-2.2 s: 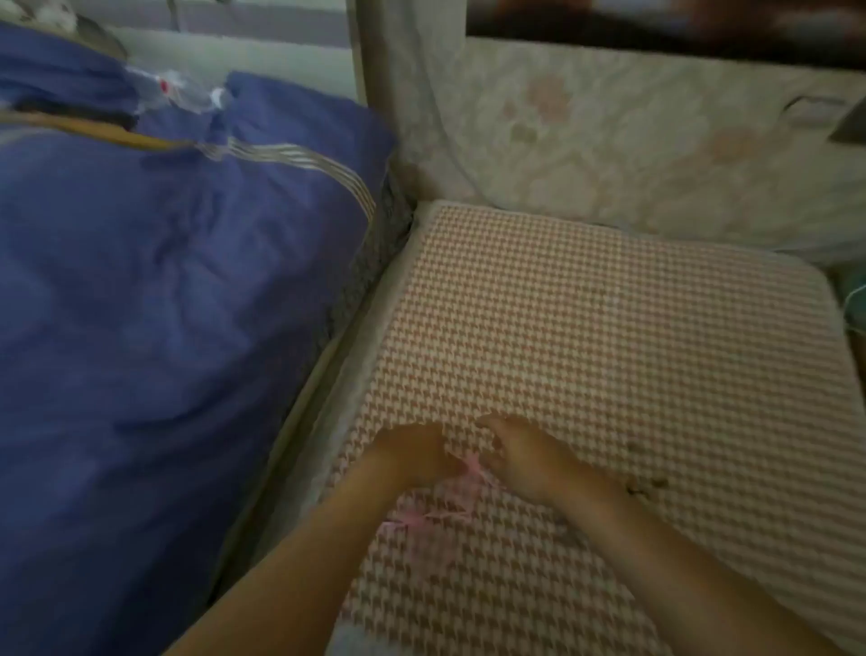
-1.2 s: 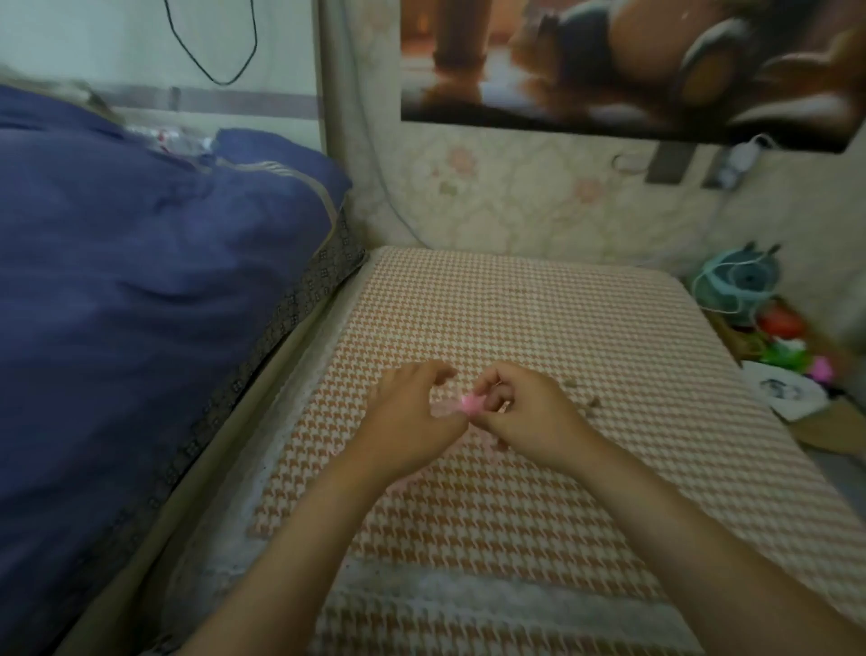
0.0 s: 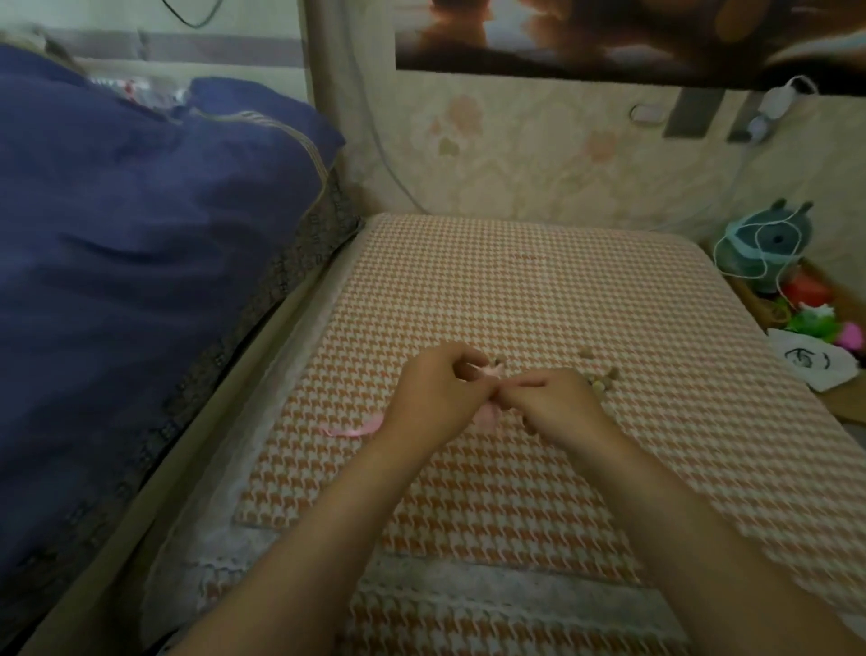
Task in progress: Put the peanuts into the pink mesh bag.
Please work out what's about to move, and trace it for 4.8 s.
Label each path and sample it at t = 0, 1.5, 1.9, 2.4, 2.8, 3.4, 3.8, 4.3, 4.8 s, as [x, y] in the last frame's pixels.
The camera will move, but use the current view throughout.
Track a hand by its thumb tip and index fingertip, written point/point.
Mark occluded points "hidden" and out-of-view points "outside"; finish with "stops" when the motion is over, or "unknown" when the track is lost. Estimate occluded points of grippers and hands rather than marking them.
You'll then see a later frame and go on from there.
pink mesh drawstring bag: [487, 410] [515, 455] [504, 459] [485, 452] [500, 408] [516, 406] [509, 427] [501, 430] [509, 421]
left hand: [494, 376]/[486, 363] [500, 404]/[526, 420] [500, 412]/[487, 428] [502, 388]/[469, 422] [489, 384]/[491, 394] [496, 396]/[502, 400] [509, 412]/[505, 407] [500, 394]/[504, 401] [502, 400]/[508, 398]
right hand: [495, 391]/[489, 403] [522, 435]/[520, 432] [513, 443]/[530, 438] [511, 440]/[502, 429] [552, 408]/[542, 405] [544, 382]/[542, 377] [502, 401]/[500, 390] [525, 408]/[504, 412] [560, 414]/[550, 410]

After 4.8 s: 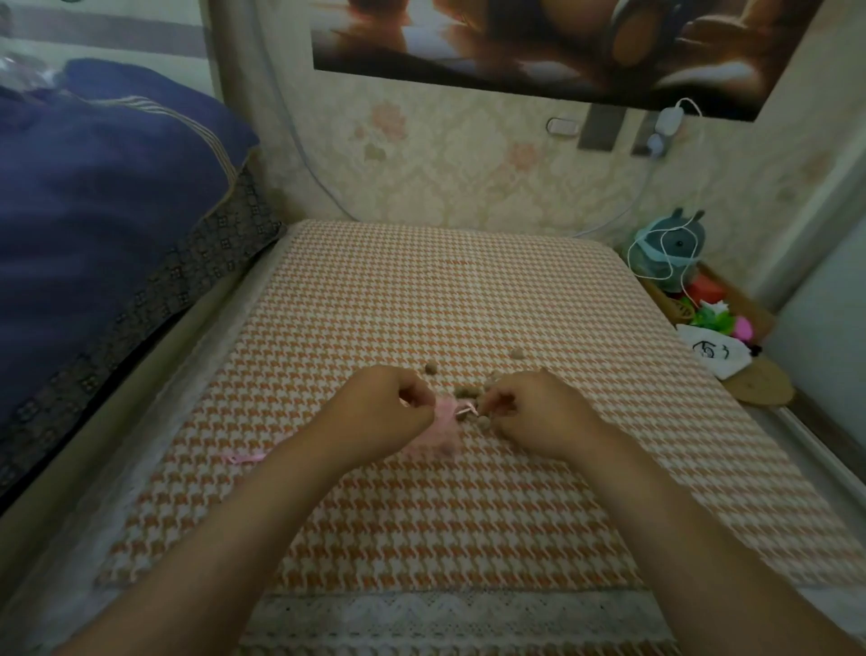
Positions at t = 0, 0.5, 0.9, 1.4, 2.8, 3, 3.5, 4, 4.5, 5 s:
pink mesh drawstring bag: [436, 429] [436, 433] [438, 441] [456, 433] [508, 432] [504, 432] [493, 416] [491, 417] [489, 418] [492, 429]
left hand: [429, 406]/[435, 403] [428, 403]/[443, 395] [437, 395]/[445, 388] [441, 379]/[456, 377] [524, 385]/[521, 383] [524, 386]/[510, 396] [495, 391]/[499, 385] [447, 401]/[462, 401] [460, 362]/[460, 355] [502, 388]/[499, 391]
right hand: [492, 417]/[483, 414] [475, 383]/[470, 380] [433, 399]/[432, 385] [485, 398]/[464, 399] [529, 394]/[514, 405] [527, 394]/[502, 395] [523, 402]/[505, 402] [526, 399]/[509, 400] [520, 397]/[499, 398] [518, 400]/[498, 397]

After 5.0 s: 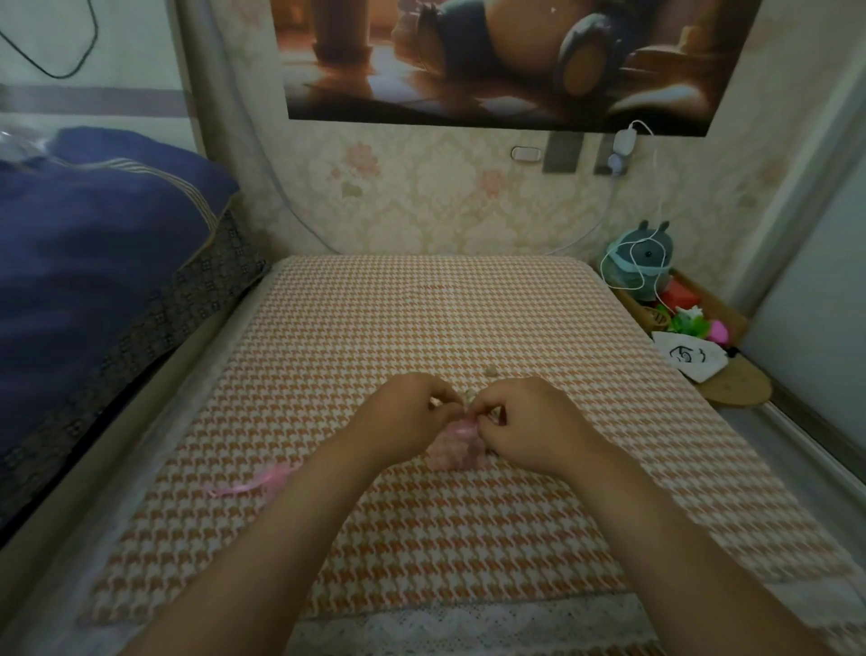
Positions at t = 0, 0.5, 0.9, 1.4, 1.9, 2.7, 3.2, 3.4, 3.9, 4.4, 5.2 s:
pink mesh drawstring bag: [457, 445] [425, 423] [384, 429] [382, 439] [386, 442] [381, 431] [391, 434] [402, 450] [454, 474] [520, 479] [525, 471]
left hand: [465, 405]/[464, 408] [415, 393]/[414, 409] [370, 403]/[383, 405] [369, 409]/[385, 400] [369, 407]/[385, 401] [377, 407]/[384, 400] [376, 422]/[392, 403] [393, 427]/[411, 413] [442, 440]/[459, 431] [461, 429]/[472, 419] [532, 422]/[532, 420]
right hand: [480, 415]/[462, 414] [463, 402]/[446, 383] [439, 414]/[416, 397] [405, 383]/[404, 374] [378, 404]/[373, 397] [412, 411]/[403, 415] [392, 401]/[392, 392] [393, 422]/[395, 412] [457, 427]/[483, 459] [520, 436]/[527, 458] [540, 440]/[519, 445]

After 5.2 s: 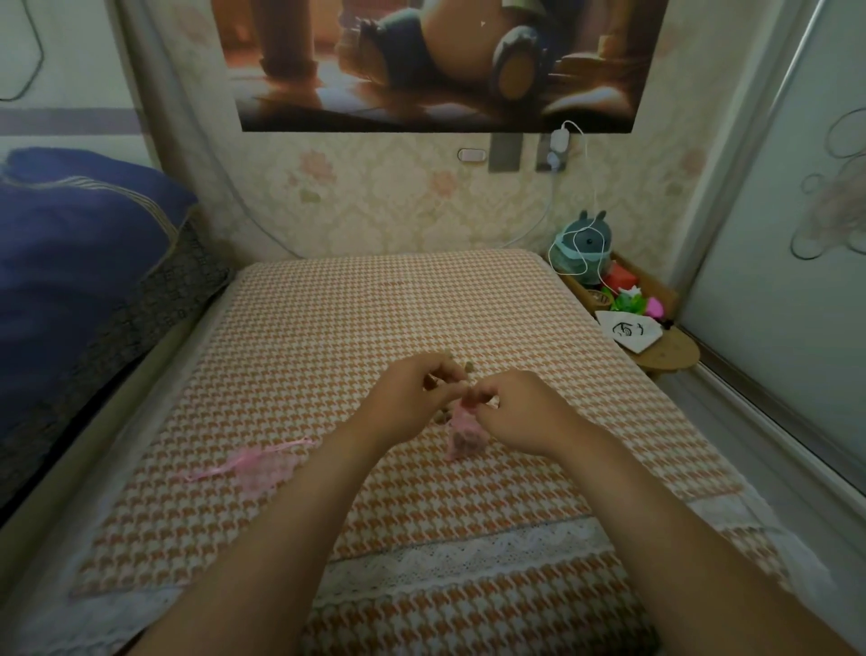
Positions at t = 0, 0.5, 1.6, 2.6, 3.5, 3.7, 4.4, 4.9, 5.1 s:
pink mesh drawstring bag: [465, 430] [468, 433] [443, 416] [448, 420] [383, 414] [378, 415] [372, 410] [377, 409] [380, 409]
left hand: [467, 386]/[466, 384] [475, 393]/[472, 398] [447, 372]/[446, 365] [447, 383]/[431, 409] [373, 393]/[384, 384] [367, 392]/[378, 382] [351, 384]/[368, 378] [372, 384]/[377, 377] [364, 389]/[380, 375]
right hand: [476, 402]/[460, 409] [482, 405]/[466, 406] [456, 395]/[438, 395] [457, 394]/[440, 399] [424, 397]/[424, 402] [393, 368]/[388, 359] [401, 367]/[392, 366] [404, 394]/[397, 401] [404, 395]/[401, 403]

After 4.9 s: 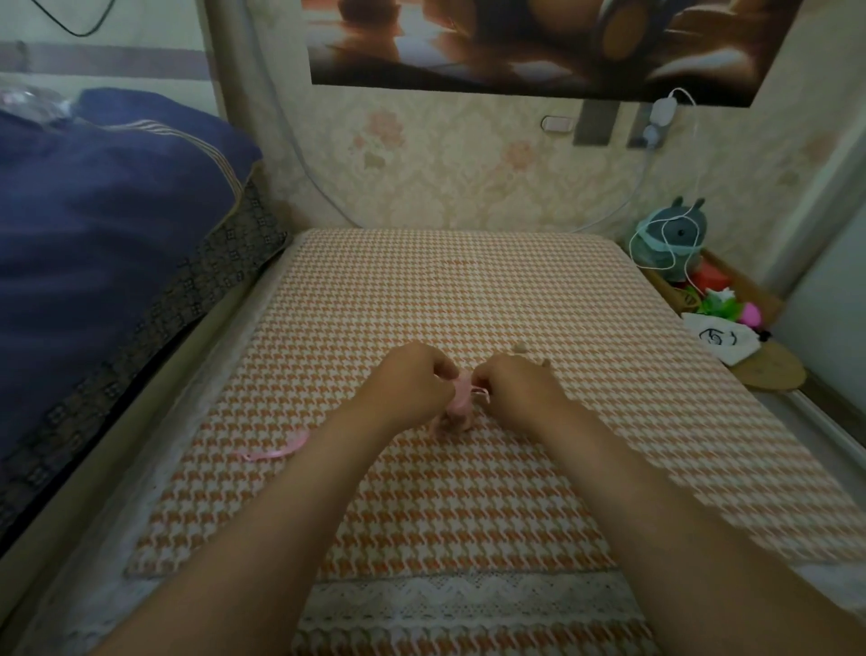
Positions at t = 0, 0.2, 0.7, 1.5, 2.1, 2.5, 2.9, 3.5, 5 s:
pink mesh drawstring bag: [456, 406] [459, 406] [456, 413] [449, 406] [443, 406] [439, 415] [451, 412] [531, 422] [536, 414]
left hand: [453, 377]/[457, 369] [445, 383]/[461, 367] [444, 383]/[458, 372] [431, 374]/[445, 375] [435, 376]/[448, 376] [432, 381]/[446, 382] [448, 378]/[464, 380] [472, 379]/[484, 367] [518, 351]/[524, 346]
right hand: [481, 389]/[471, 396] [480, 390]/[476, 399] [445, 370]/[450, 363] [489, 363]/[465, 360] [463, 360]/[459, 354] [438, 379]/[441, 370] [461, 376]/[468, 395] [547, 381]/[555, 410] [560, 386]/[539, 390]

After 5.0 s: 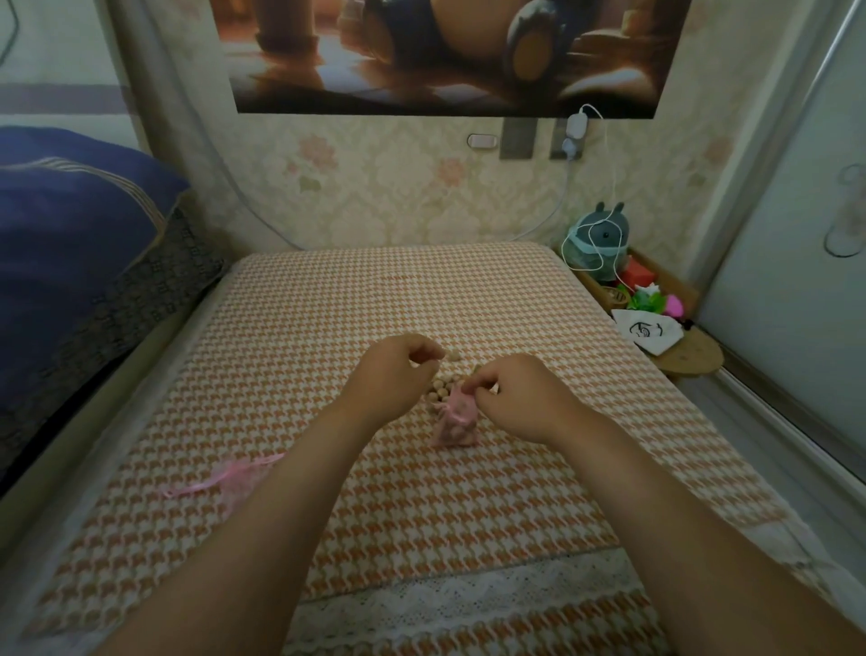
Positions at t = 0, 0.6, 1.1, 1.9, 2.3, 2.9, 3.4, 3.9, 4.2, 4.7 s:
pink mesh drawstring bag: [456, 419] [452, 420] [454, 421] [465, 419] [424, 413] [365, 420] [361, 432] [364, 434] [365, 436] [369, 440]
left hand: [435, 360]/[442, 355] [428, 406]/[433, 398] [451, 358]/[448, 354] [482, 413]/[464, 370] [420, 423]/[425, 399] [382, 438]/[378, 394] [379, 457]/[381, 384] [371, 438]/[371, 376] [374, 434]/[380, 388] [368, 400]/[367, 419]
right hand: [475, 390]/[458, 396] [468, 384]/[448, 393] [468, 388]/[450, 393] [476, 389]/[459, 395] [460, 400]/[423, 389] [379, 417]/[366, 407] [370, 429]/[359, 420] [381, 403]/[358, 400] [456, 387]/[440, 384] [433, 408]/[427, 404]

